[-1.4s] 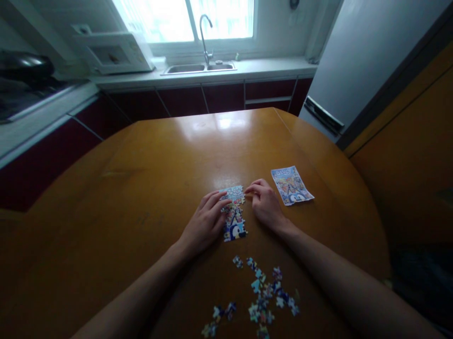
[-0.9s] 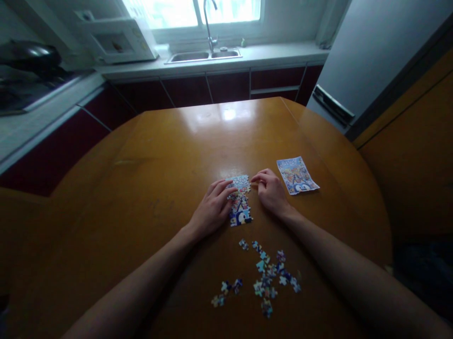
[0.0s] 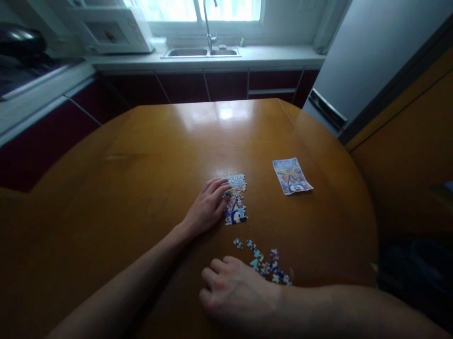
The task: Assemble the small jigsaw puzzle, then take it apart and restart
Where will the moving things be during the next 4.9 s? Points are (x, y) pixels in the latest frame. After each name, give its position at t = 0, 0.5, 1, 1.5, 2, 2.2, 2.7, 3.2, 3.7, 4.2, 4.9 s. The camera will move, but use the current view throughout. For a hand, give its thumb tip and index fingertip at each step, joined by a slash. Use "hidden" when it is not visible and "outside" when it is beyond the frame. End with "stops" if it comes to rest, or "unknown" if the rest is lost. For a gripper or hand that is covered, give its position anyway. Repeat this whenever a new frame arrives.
tan and orange puzzle piece: hidden hidden (252, 174) (243, 188) stops
right hand: (206, 301)/(213, 299) (202, 311)/(206, 310) (255, 173)/(253, 177) (246, 186)/(243, 188) (244, 190)/(243, 192) (242, 191)/(242, 192) (250, 182)/(248, 182) (246, 192)/(241, 197) (253, 184)/(246, 186) (254, 187)/(247, 193) (253, 186)/(245, 191)

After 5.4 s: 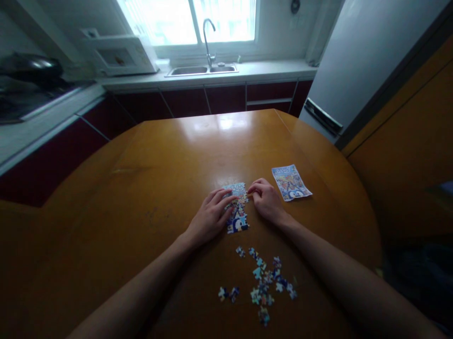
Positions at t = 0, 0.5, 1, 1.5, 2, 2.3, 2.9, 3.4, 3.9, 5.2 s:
pink and blue puzzle piece: (268, 277) (268, 277) (268, 277) (268, 277) (268, 277) (268, 277) (268, 277) (269, 277) (267, 275) (245, 203)
left hand: (233, 208)/(239, 199) (233, 208)/(239, 199) (233, 207)/(239, 199) (233, 208)/(239, 199) (233, 208)/(239, 199) (233, 207)/(239, 199) (233, 207)/(238, 199) (233, 206)/(238, 200) (233, 207)/(239, 199) (235, 213)/(243, 210)
right hand: (254, 192)/(248, 196) (254, 191)/(248, 195) (256, 191)/(250, 194) (255, 191)/(250, 194) (255, 191)/(250, 194) (258, 189)/(251, 188) (273, 278)/(268, 278) (276, 278)/(267, 276) (274, 274)/(270, 281) (248, 201)/(244, 199)

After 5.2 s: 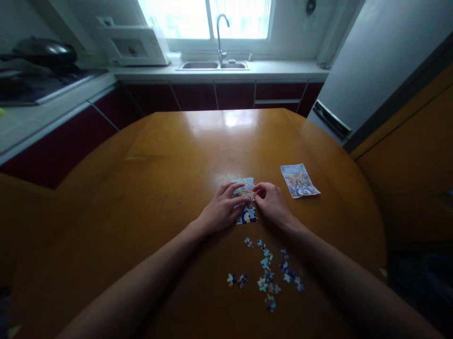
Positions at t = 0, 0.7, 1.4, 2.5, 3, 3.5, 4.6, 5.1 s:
light and dark blue puzzle piece: (261, 244) (261, 244) (261, 244) (261, 244) (261, 244) (261, 244) hidden (262, 206)
right hand: (256, 194)/(252, 193) (268, 195)/(262, 196) (259, 201)/(251, 202) (267, 198)/(260, 200) (261, 199)/(252, 202) (261, 200)/(252, 201) (266, 244)/(258, 241) (260, 208)/(258, 206)

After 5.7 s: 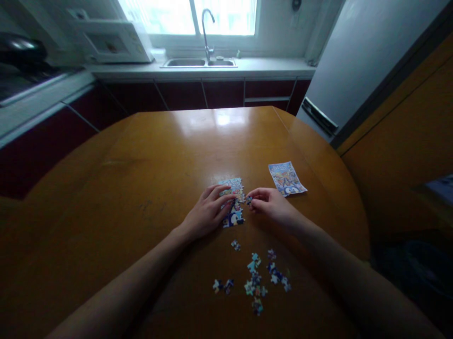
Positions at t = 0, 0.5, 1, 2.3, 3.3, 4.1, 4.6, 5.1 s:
left hand: (230, 205)/(238, 199) (230, 205)/(237, 199) (229, 208)/(237, 204) (227, 211)/(237, 209) (230, 211)/(239, 208) (230, 210)/(241, 203) (230, 208)/(241, 200) (230, 209)/(238, 204)
right hand: (252, 203)/(247, 199) (252, 201)/(245, 197) (248, 197)/(246, 199) (243, 201)/(245, 206) (250, 205)/(244, 208) (256, 200)/(249, 205) stops

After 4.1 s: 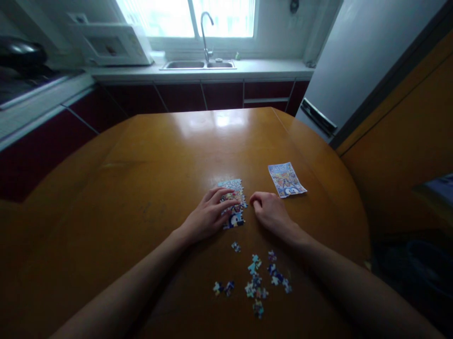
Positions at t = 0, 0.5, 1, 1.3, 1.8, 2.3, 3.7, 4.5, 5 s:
dark blue and purple puzzle piece: (272, 268) (272, 268) (272, 268) (272, 268) (272, 268) (272, 268) (273, 270) (269, 246) (247, 198)
right hand: (256, 201)/(249, 206) (255, 201)/(248, 206) (254, 202)/(246, 205) (250, 205)/(243, 208) (251, 205)/(243, 207) (260, 194)/(252, 196) (280, 269)/(277, 275) (270, 249)/(266, 247) (247, 200)/(243, 193)

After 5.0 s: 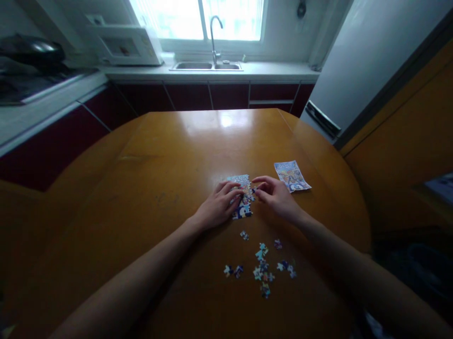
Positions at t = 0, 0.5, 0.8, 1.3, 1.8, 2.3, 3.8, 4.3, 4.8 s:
dark blue and purple puzzle piece: (256, 189) (253, 197) (251, 200) stops
left hand: (240, 199)/(247, 194) (240, 206)/(248, 205) (241, 208)/(249, 206) (238, 207)/(249, 206) (238, 202)/(246, 199) (236, 203)/(244, 201) (240, 209)/(250, 204) stops
right hand: (255, 192)/(251, 186) (255, 197)/(253, 197) (254, 200)/(252, 201) (254, 201)/(253, 203) (265, 195)/(260, 196) (262, 203)/(255, 205) (259, 204)/(250, 205) stops

